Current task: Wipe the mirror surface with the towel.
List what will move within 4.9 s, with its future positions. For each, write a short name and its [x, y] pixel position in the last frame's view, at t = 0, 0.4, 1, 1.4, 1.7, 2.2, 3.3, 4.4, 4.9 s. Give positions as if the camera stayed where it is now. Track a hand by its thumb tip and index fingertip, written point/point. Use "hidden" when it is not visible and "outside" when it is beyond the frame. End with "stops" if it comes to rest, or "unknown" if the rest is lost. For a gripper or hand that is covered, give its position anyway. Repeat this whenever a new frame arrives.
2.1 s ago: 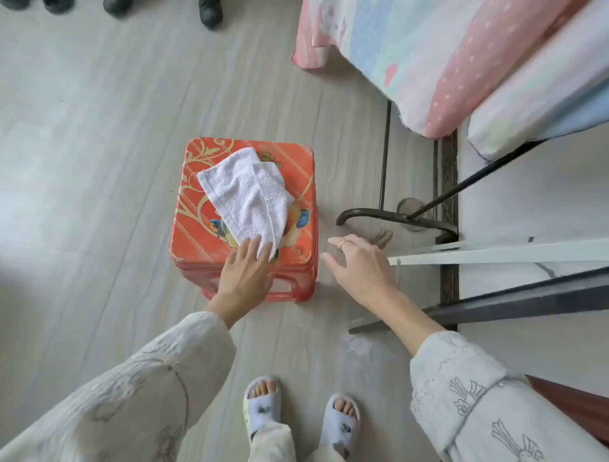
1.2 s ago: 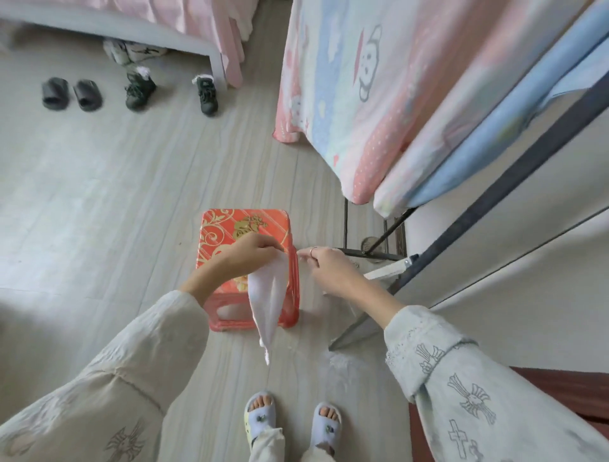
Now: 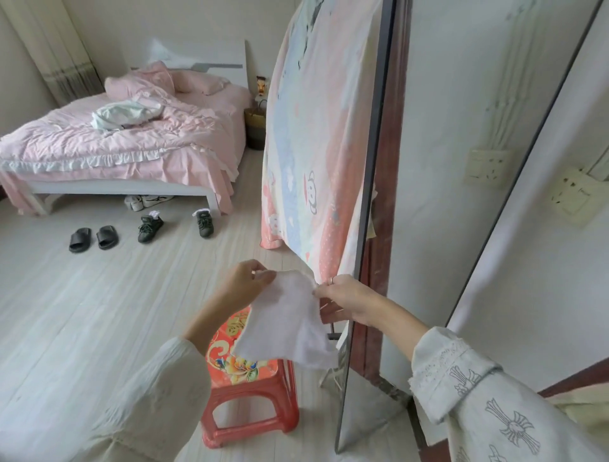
small white towel: [285, 322] [313, 315] [299, 301] [329, 321] [320, 320] [314, 278] [379, 234] [493, 16] [433, 21]
left hand: [272, 270]/[268, 279] [310, 286]/[304, 277] [295, 247]/[303, 241] [297, 275]/[294, 263] [315, 302]/[316, 303] [311, 260]/[316, 262] [368, 252]/[378, 233] outside outside
right hand: [314, 296]/[310, 300] [315, 265]/[309, 264] [306, 291]/[299, 290] [310, 284]/[323, 292] [317, 270]/[321, 273] [313, 282]/[320, 264] [404, 217]/[374, 217] [535, 7]/outside [447, 12]/outside

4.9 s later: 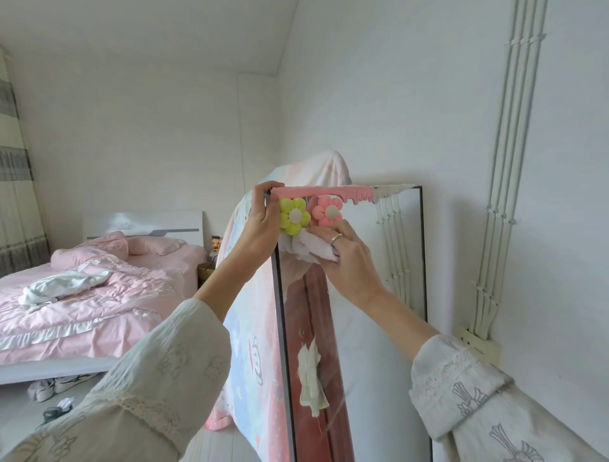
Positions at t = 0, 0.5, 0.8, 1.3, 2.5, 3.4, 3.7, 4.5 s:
small white towel: [317, 247] [326, 260] [304, 251] [312, 264] [317, 241] [294, 251] [301, 273] [342, 245]
left hand: [273, 190]/[284, 186] [275, 189]/[288, 187] [274, 189]/[286, 186] [277, 189]/[288, 186] [276, 190]/[287, 187] [280, 195]/[292, 189] [279, 192]/[289, 189] [285, 189]/[290, 187]
right hand: [317, 254]/[306, 225] [328, 266]/[323, 249] [305, 258]/[300, 230] [334, 257]/[345, 255] [315, 245]/[313, 224] [284, 245]/[289, 252] [304, 277]/[298, 268] [346, 247]/[343, 227]

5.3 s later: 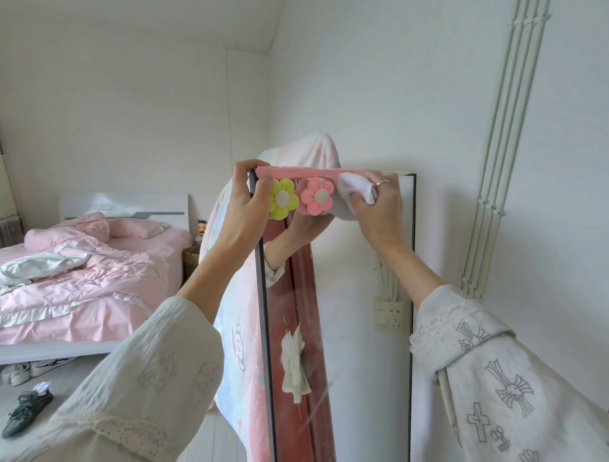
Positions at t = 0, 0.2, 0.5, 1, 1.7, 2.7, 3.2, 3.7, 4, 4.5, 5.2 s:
small white towel: [356, 189] [343, 229] [376, 221] [355, 262] [377, 212] [394, 250] [401, 191] [400, 289] [409, 320] [390, 279] [391, 240]
left hand: [265, 171]/[269, 165] [264, 174]/[269, 166] [268, 162]/[272, 168] [253, 163]/[267, 170] [255, 165]/[265, 169] [252, 167]/[269, 171] [253, 165]/[271, 169] [252, 169]/[271, 171] [256, 170]/[273, 172] stops
right hand: [358, 192]/[355, 176] [347, 231]/[341, 217] [372, 223]/[365, 221] [361, 268]/[351, 257] [393, 215]/[385, 198] [400, 260]/[398, 246] [417, 198]/[413, 182] [397, 295]/[393, 294] [424, 324]/[418, 309] [398, 289]/[393, 274] [397, 242]/[392, 229]

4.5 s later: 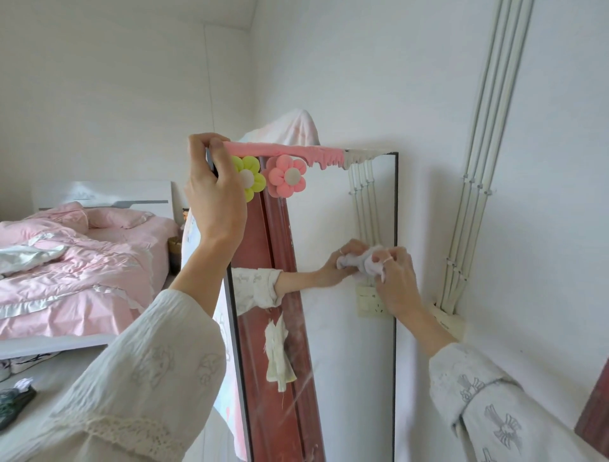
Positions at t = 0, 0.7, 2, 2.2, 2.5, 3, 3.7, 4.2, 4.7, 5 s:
small white towel: [373, 264] [373, 223] [338, 325] [349, 359] [347, 235] [320, 335] [303, 225] [297, 370] [276, 239] [257, 333]
left hand: [212, 144]/[232, 146] [214, 145]/[232, 145] [213, 146]/[229, 146] [215, 146]/[231, 148] [215, 145]/[233, 147] [212, 145]/[228, 145] [219, 205]/[227, 227] [220, 223]/[223, 249] [228, 235]/[240, 258] [222, 233]/[220, 261]
right hand: [382, 274]/[377, 259] [380, 225]/[375, 211] [340, 328]/[324, 327] [356, 361]/[350, 362] [343, 238]/[336, 224] [316, 339]/[305, 327] [302, 230]/[296, 207] [300, 372]/[297, 377] [276, 250]/[272, 239] [256, 332]/[243, 328]

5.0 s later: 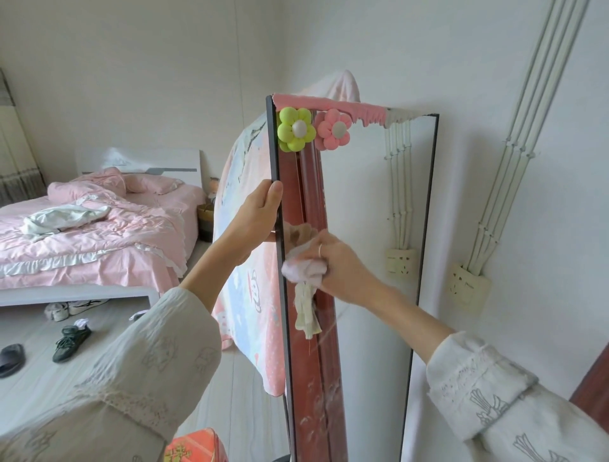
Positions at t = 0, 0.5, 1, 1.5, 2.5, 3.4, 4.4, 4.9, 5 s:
small white towel: [304, 270] [312, 180] [300, 283] [305, 352] [336, 310] [365, 316] [375, 334] [416, 257] [411, 250]
left hand: [278, 180]/[276, 203] [271, 183]/[295, 191] [264, 217]/[289, 227] [283, 279]/[293, 290] [287, 295]/[284, 315] [289, 297]/[288, 318] stops
right hand: [303, 268]/[291, 265] [315, 189]/[305, 176] [301, 271]/[286, 267] [307, 348]/[299, 344] [333, 312]/[331, 300] [369, 320]/[366, 312] [383, 343]/[376, 330] [428, 266]/[424, 253] [424, 257]/[419, 246]

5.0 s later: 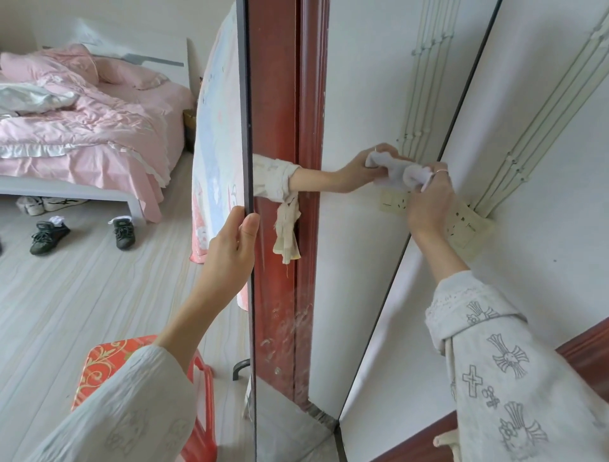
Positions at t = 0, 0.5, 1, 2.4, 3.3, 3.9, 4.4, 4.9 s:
small white towel: [417, 177] [381, 282] [413, 188] [394, 247] [377, 260] [378, 300] [338, 309] [363, 273]
left hand: [255, 211]/[249, 238] [254, 214]/[255, 239] [248, 231]/[253, 259] [251, 266]/[257, 289] [250, 266]/[257, 288] [253, 269]/[261, 289] [253, 269]/[263, 285] [253, 269]/[258, 292]
right hand: [431, 188]/[428, 173] [388, 285]/[387, 276] [420, 199]/[422, 185] [402, 257]/[400, 244] [380, 270]/[378, 254] [376, 300]/[376, 293] [333, 312]/[331, 302] [362, 278]/[357, 265]

